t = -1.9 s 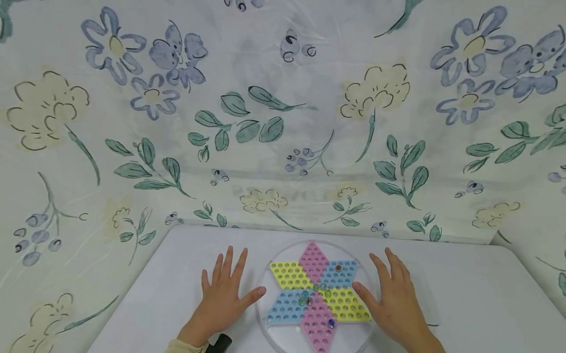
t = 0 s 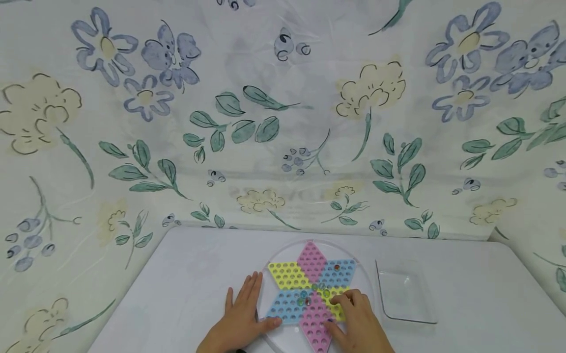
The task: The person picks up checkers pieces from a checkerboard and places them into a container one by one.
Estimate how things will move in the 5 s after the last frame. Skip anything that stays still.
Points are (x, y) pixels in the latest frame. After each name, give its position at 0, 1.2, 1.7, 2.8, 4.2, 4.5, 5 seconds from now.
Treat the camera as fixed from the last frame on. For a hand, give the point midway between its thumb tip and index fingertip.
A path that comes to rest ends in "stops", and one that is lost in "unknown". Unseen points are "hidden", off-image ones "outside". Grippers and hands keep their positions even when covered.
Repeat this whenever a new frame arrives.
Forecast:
dark blue glass marble: hidden (330, 321) (331, 316) (347, 296) (377, 278) (382, 277) (384, 276)
right hand: (310, 313) (312, 322) (313, 316) (330, 296) (361, 276) (365, 275) (369, 275)

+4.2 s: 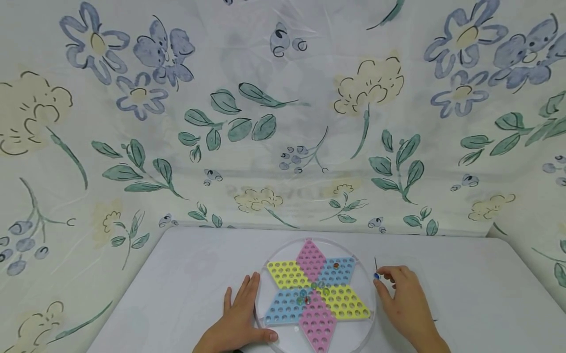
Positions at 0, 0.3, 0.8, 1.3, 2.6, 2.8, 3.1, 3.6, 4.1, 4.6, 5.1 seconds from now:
dark blue glass marble: (377, 277) (381, 275) (384, 274) (383, 277) (408, 287) stops
right hand: (360, 274) (365, 273) (368, 273) (367, 275) (353, 276) (345, 277) (335, 281) (322, 282) (313, 282) (309, 285) (309, 291)

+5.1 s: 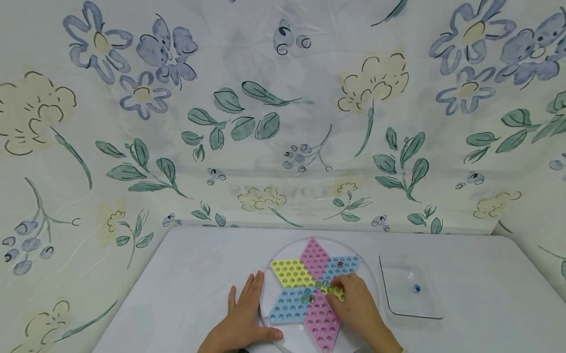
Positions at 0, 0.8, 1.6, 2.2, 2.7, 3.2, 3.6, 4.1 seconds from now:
yellow-green glass marble: (330, 289) (330, 289) (335, 285) (344, 277) (356, 273) (367, 267) (375, 264) (382, 263)
right hand: (313, 290) (313, 289) (318, 283) (326, 276) (339, 271) (350, 265) (358, 262) (365, 262)

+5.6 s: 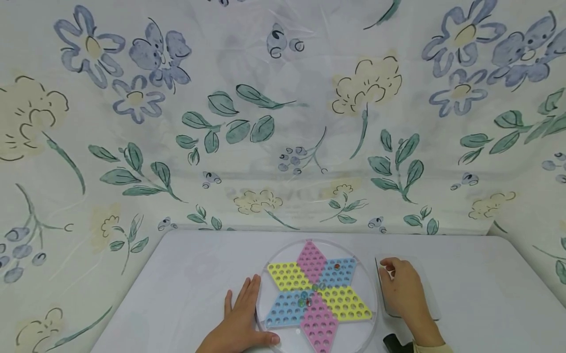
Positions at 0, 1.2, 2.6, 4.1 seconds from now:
yellow-green glass marble: (383, 268) (407, 273) stops
right hand: (366, 265) (352, 263) (323, 259) (320, 265)

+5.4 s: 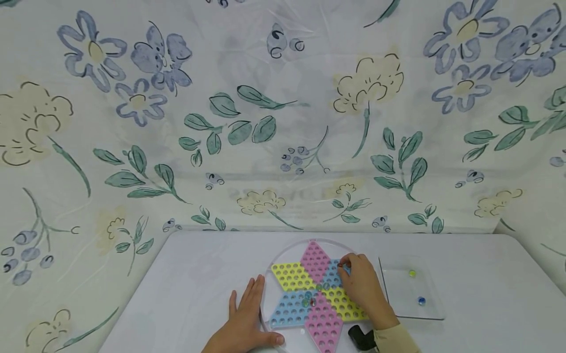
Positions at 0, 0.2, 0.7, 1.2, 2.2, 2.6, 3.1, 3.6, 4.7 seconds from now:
red glass marble: (341, 265) (342, 265) (343, 264) (348, 264) (369, 261) (374, 260) (384, 258) (387, 261) hidden
right hand: (324, 265) (324, 265) (326, 264) (331, 265) (352, 260) (357, 259) (367, 257) (370, 260) (362, 260)

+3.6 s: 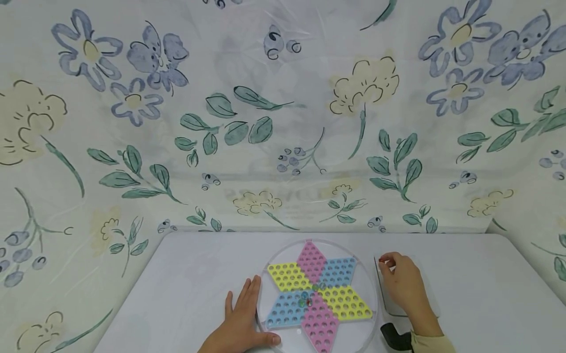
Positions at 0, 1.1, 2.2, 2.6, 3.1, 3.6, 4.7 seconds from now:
red glass marble: (382, 261) hidden (410, 284) stops
right hand: (365, 260) (358, 260) (332, 263) (322, 265) (311, 271) (306, 277) (305, 286)

